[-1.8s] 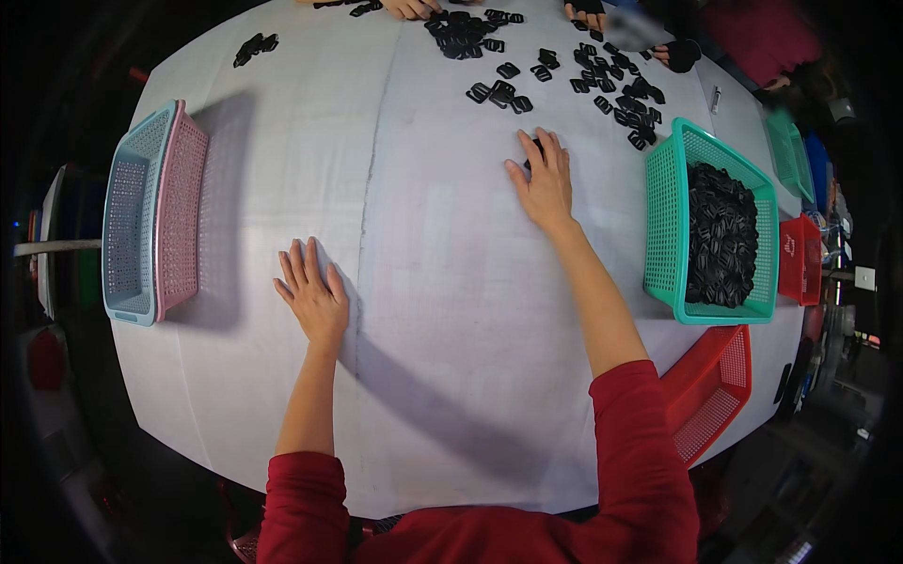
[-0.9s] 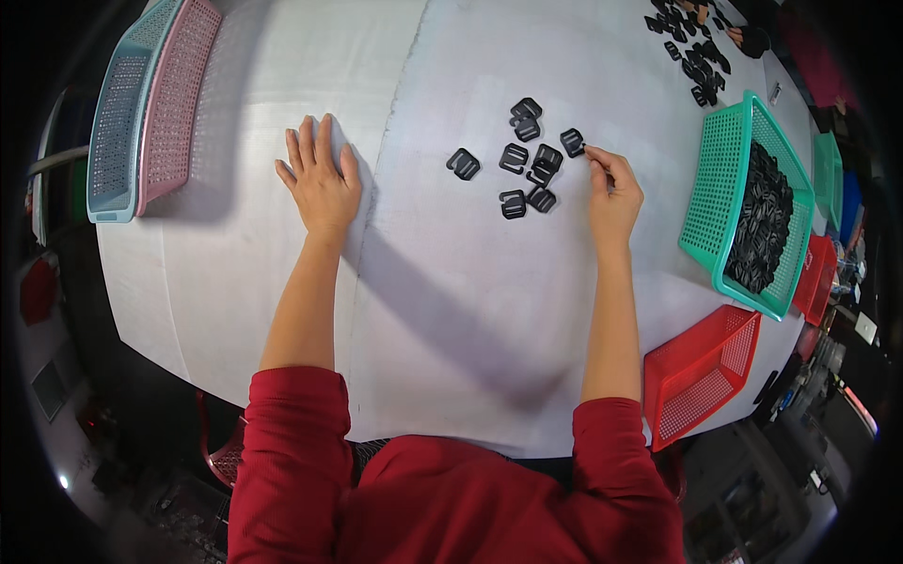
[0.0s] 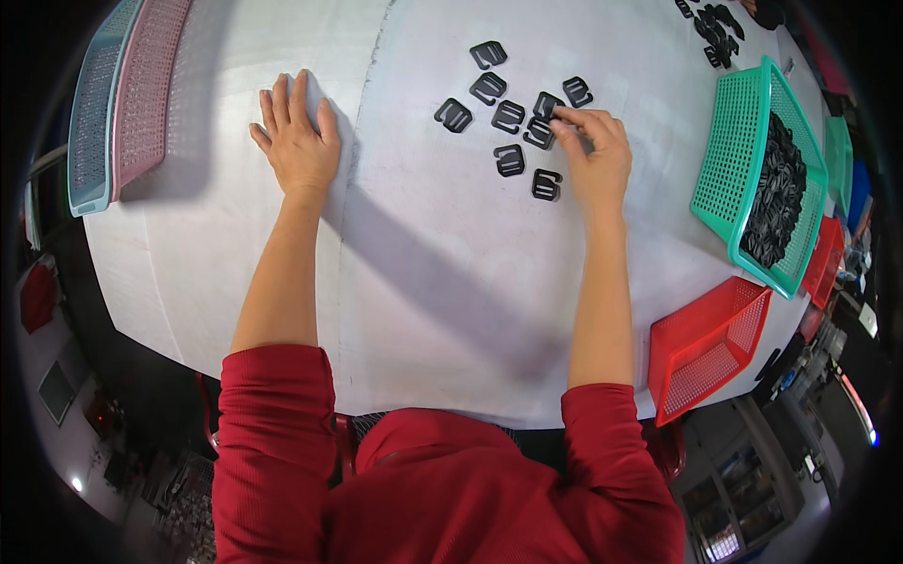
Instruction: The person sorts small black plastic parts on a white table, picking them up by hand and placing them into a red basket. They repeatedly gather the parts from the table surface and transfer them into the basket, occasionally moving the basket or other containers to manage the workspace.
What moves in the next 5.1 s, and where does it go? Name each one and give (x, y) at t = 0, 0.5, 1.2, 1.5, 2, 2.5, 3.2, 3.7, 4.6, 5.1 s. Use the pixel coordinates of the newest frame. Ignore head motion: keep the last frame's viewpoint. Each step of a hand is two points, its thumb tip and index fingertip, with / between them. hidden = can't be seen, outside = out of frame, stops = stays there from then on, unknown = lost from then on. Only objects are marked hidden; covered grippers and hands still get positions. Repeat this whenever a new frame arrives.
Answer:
black plastic buckle: (509, 159) (509, 159) (452, 287) (451, 381) (439, 426) (470, 305) (482, 223) stops
black plastic buckle: (539, 133) (539, 133) (539, 133) (539, 133) (539, 133) (539, 133) (494, 157) (536, 300) (578, 410) (585, 394)
right hand: (557, 126)/(560, 114) (541, 133)/(563, 116) (430, 282)/(429, 267) (429, 357)/(432, 337) (504, 377)/(501, 339) (485, 302)/(483, 291) (496, 169)/(503, 154) (538, 306)/(543, 287) (600, 426)/(595, 409) (598, 432)/(602, 413)

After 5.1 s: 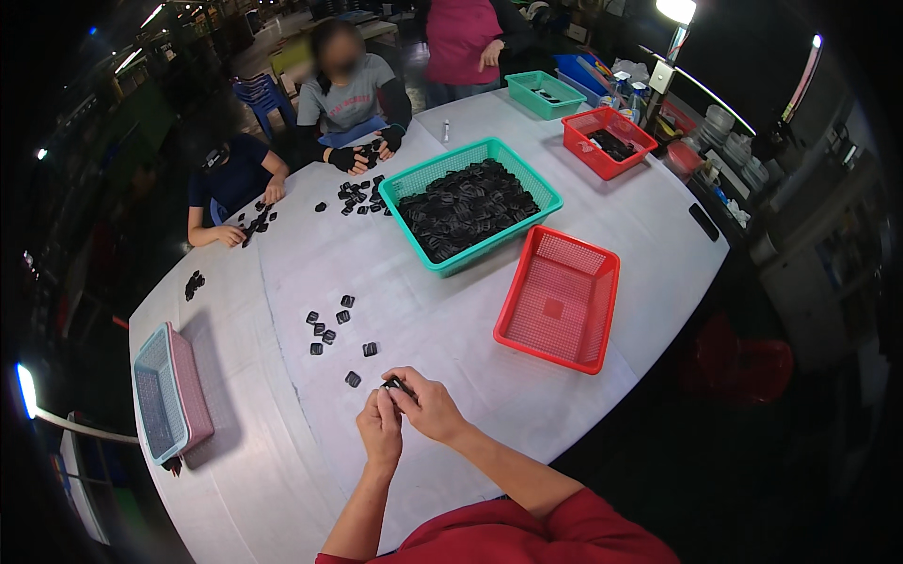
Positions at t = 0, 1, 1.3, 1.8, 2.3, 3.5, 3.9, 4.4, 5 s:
black plastic buckle: (394, 385) (384, 405) (367, 416) (404, 369) (404, 369) hidden hidden hidden hidden
left hand: (383, 389)/(396, 407) (367, 393)/(377, 411) (351, 403)/(367, 417) (310, 386)/(298, 377) (314, 387)/(301, 376) (365, 381)/(334, 366) (319, 413)/(301, 406) (319, 413)/(304, 404) (329, 396)/(314, 388)
right hand: (395, 387)/(390, 379) (375, 385)/(374, 389) (362, 409)/(357, 409) (386, 356)/(382, 345) (359, 307)/(356, 297) (350, 365)/(337, 354) (346, 403)/(332, 380) (355, 382)/(351, 376) (402, 252)/(406, 243)

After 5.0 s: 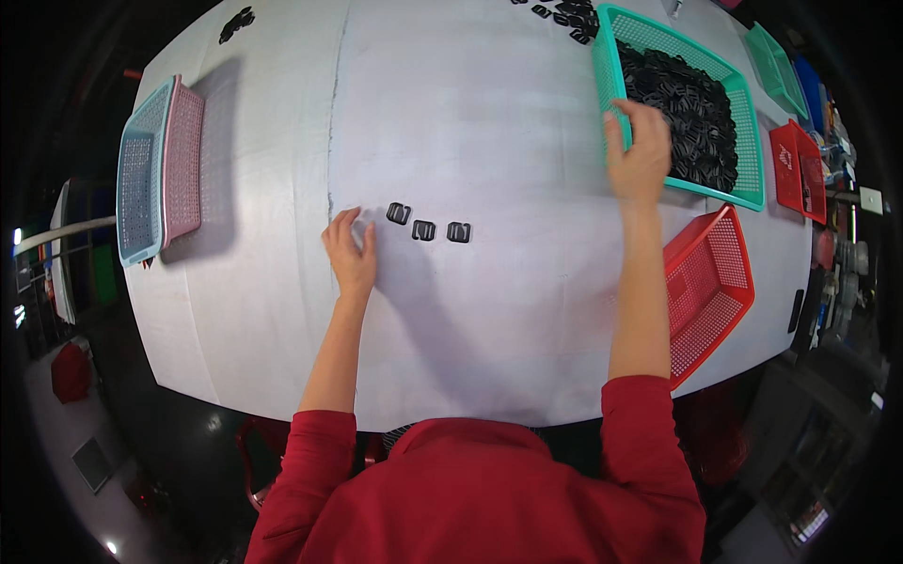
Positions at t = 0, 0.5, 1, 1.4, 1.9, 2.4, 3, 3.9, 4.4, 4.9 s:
empty red plastic basket: (701, 293) (701, 293) (701, 293) (701, 293) (688, 280) (741, 285) (788, 241) (804, 254) stops
large green basket of black buckles: (680, 109) (680, 109) (680, 109) (680, 109) (680, 109) (680, 109) (680, 109) (680, 109) (677, 108) (595, 113)
left hand: (374, 227)/(357, 210) (407, 237)/(401, 224) (489, 233)/(491, 224) (629, 131)/(619, 79) (390, 388)/(382, 362) (507, 282)/(515, 250) (532, 312)/(523, 279) (561, 304)/(550, 270) (517, 287)/(493, 254) (519, 292)/(496, 258)
right hand: (604, 116)/(614, 106) (428, 248)/(434, 226) (500, 232)/(496, 226) (686, 146)/(714, 139) (666, 363)/(648, 358) (703, 322)/(698, 313) (767, 253)/(760, 243) (703, 206)/(699, 201) (683, 174)/(681, 178) (612, 200)/(611, 193)

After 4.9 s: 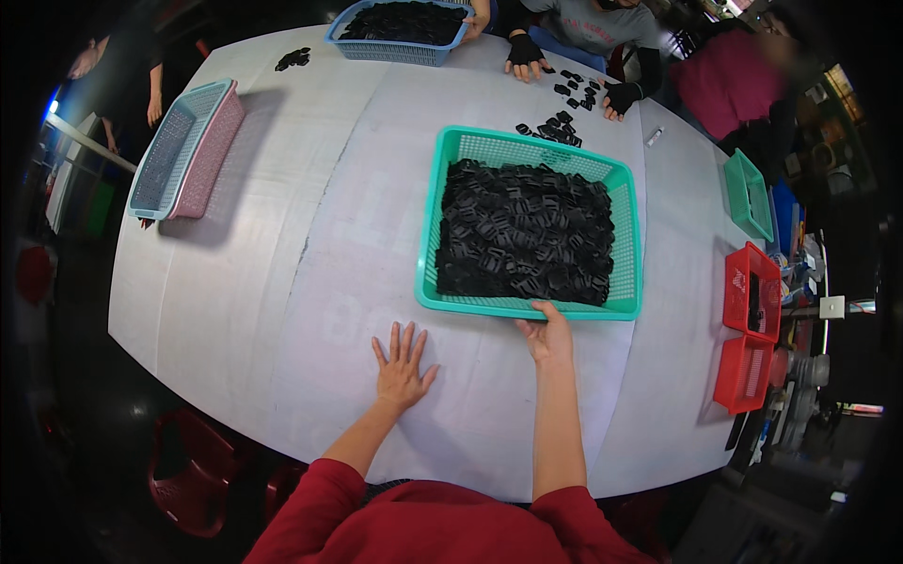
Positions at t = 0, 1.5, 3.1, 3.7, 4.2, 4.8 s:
large green basket of black buckles: (529, 226) (442, 142) (451, 159) stops
large blue plastic basket: (401, 28) (401, 28) (391, 49) (447, 53) (461, 37) (423, 46)
black plastic buckle: hidden hidden (345, 89) (345, 89) (311, 192) hidden
left hand: (435, 368)/(423, 333) (365, 135)/(350, 118) (352, 74)/(344, 64) (328, 95)/(330, 85) (372, 76)/(354, 66) (390, 101)/(378, 77)
right hand: (532, 304)/(535, 298) (546, 184)/(576, 172) (532, 182)/(537, 176) (537, 180)/(543, 177) (319, 242)/(312, 223) (398, 243)/(380, 231)

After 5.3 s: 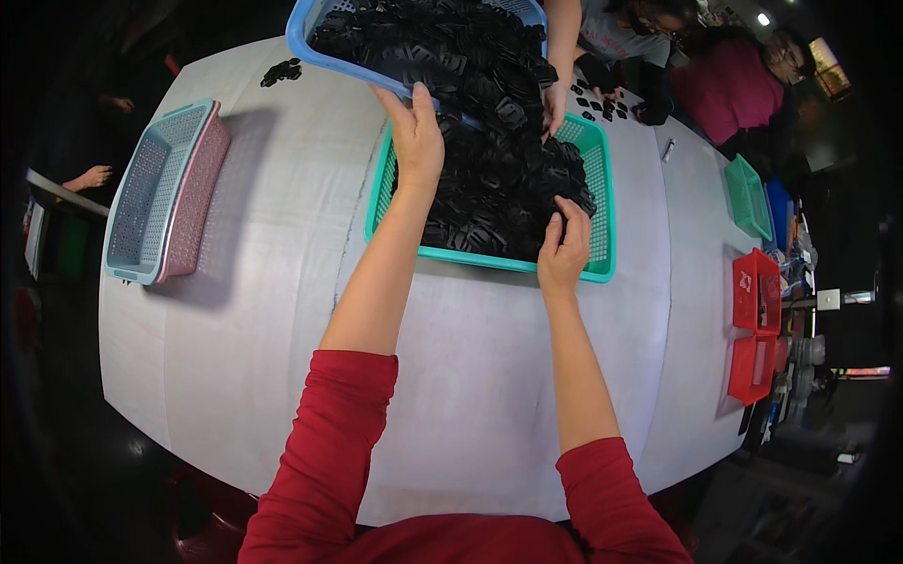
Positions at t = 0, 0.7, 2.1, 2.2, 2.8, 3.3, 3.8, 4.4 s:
large blue plastic basket: (420, 51) (422, 39) (378, 31) (378, 30) (384, 39) stops
left hand: (418, 89)/(370, 73) (401, 80)/(339, 62) (367, 80)/(335, 62) (367, 82)/(336, 63) (383, 91)/(340, 73) (391, 97)/(350, 82) (375, 120)/(327, 105) (378, 192)/(367, 172)
right hand: (558, 215)/(560, 200) (484, 208)/(533, 179) (541, 221)/(546, 210) (541, 221)/(545, 211) (539, 221)/(542, 213) (442, 254)/(443, 238) (524, 208)/(523, 192) (441, 167)/(458, 137)

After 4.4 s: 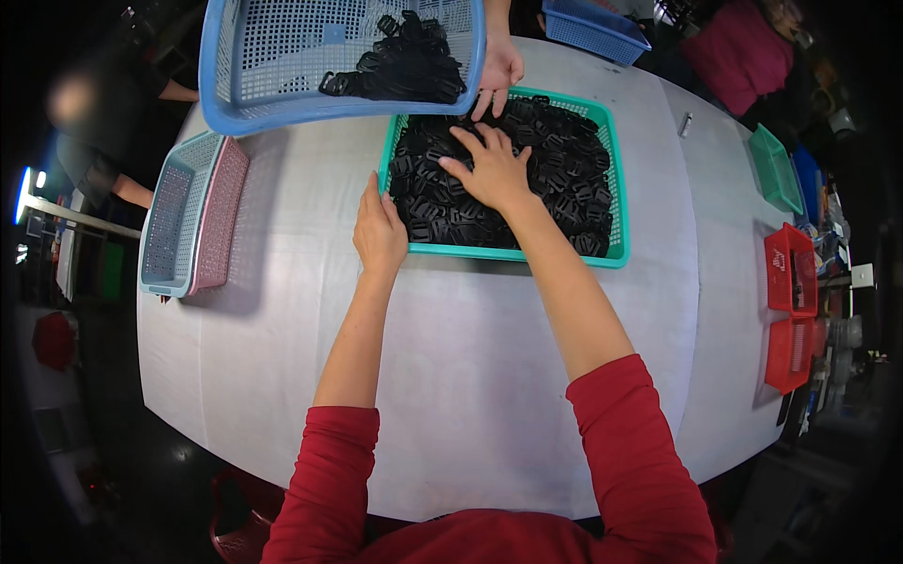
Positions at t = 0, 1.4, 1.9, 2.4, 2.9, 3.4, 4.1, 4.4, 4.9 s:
right hand: (446, 165)/(461, 134) (621, 209)/(619, 207) (621, 209)/(619, 207) (609, 210)/(618, 197) (608, 221)/(619, 206) (617, 218)/(627, 203) (624, 214)/(625, 201) (622, 213)/(624, 200) (616, 212)/(626, 196)

